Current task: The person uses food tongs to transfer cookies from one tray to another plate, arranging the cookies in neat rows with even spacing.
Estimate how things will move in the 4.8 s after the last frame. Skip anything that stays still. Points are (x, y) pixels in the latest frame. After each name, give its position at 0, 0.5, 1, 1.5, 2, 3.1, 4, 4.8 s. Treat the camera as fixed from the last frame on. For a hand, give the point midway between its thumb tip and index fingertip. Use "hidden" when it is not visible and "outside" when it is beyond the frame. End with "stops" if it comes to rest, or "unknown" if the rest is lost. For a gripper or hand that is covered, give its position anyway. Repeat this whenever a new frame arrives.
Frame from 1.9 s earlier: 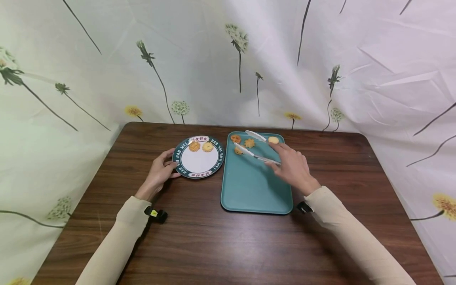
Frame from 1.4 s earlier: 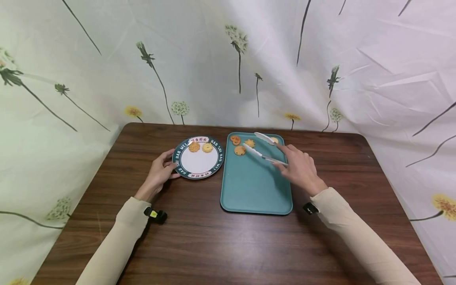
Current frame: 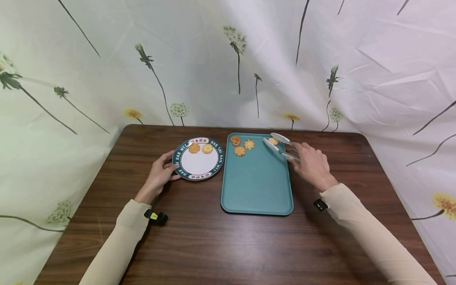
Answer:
white and steel food tongs: (284, 149) (285, 150) (284, 151) (284, 151) (285, 151) (278, 150) (258, 151) (240, 156)
plain round pale cookie: (274, 142) (274, 142) (271, 143) (271, 143) (271, 143) (263, 142) (243, 142) (223, 148)
right hand: (281, 151) (282, 152) (279, 153) (281, 154) (281, 154) (275, 152) (256, 154) (237, 159)

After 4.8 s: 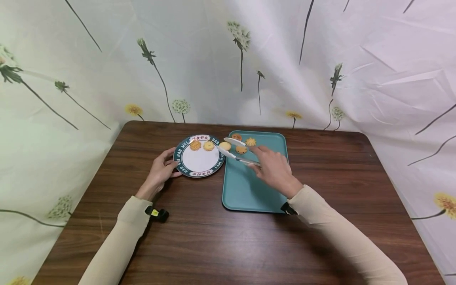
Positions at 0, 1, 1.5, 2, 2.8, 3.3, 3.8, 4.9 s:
white and steel food tongs: (242, 154) (221, 159) (215, 159) (211, 160) stops
plain round pale cookie: (225, 146) (205, 153) (199, 155) (195, 156) stops
right hand: (238, 157) (219, 162) (212, 163) (209, 164) (206, 164) stops

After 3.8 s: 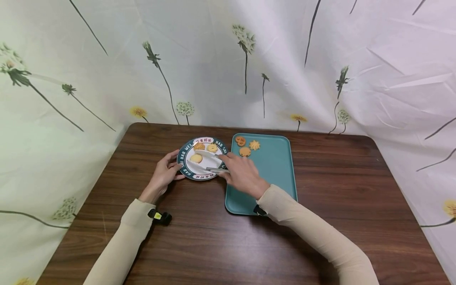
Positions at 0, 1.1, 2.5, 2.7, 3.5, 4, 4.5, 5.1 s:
white and steel food tongs: (212, 162) (211, 163) (213, 161) (216, 158) (240, 152) (254, 152) (263, 152) (269, 153)
right hand: (208, 165) (207, 165) (209, 164) (212, 162) (236, 155) (249, 155) (258, 155) (265, 155)

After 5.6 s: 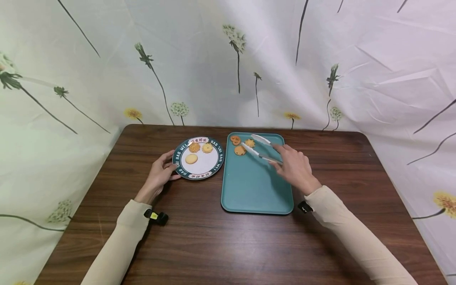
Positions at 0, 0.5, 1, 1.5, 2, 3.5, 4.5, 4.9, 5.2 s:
star-shaped golden cookie: (249, 143) (249, 143) (250, 142) (250, 142) (251, 142) (252, 143) (250, 141) (245, 143) (240, 144)

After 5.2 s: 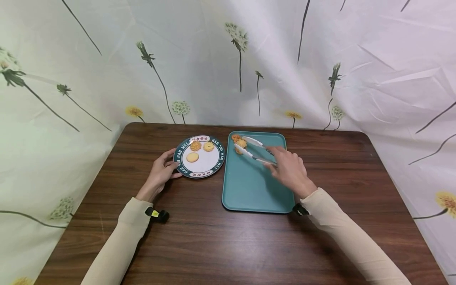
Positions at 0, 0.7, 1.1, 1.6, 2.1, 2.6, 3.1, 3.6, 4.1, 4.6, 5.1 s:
white and steel food tongs: (258, 151) (245, 155) (239, 158) (233, 159) (229, 161) (227, 162) (225, 162) (226, 162) (226, 162) (230, 158) (239, 153)
star-shaped golden cookie: (242, 143) (228, 147) (222, 151) (215, 153) (211, 156) stops
right hand: (255, 156) (242, 159) (236, 162) (230, 164) (226, 165) (224, 165) (222, 166) (223, 166) (223, 166) (228, 161) (238, 157)

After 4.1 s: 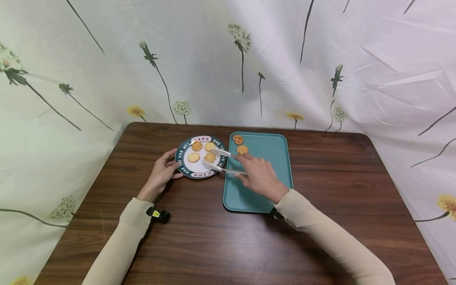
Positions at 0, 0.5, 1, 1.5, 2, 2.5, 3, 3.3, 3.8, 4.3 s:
white and steel food tongs: (227, 162) (231, 158) (241, 154) (251, 153) (256, 154) (258, 156) stops
right hand: (224, 166) (230, 161) (239, 158) (248, 156) (253, 158) (255, 160) stops

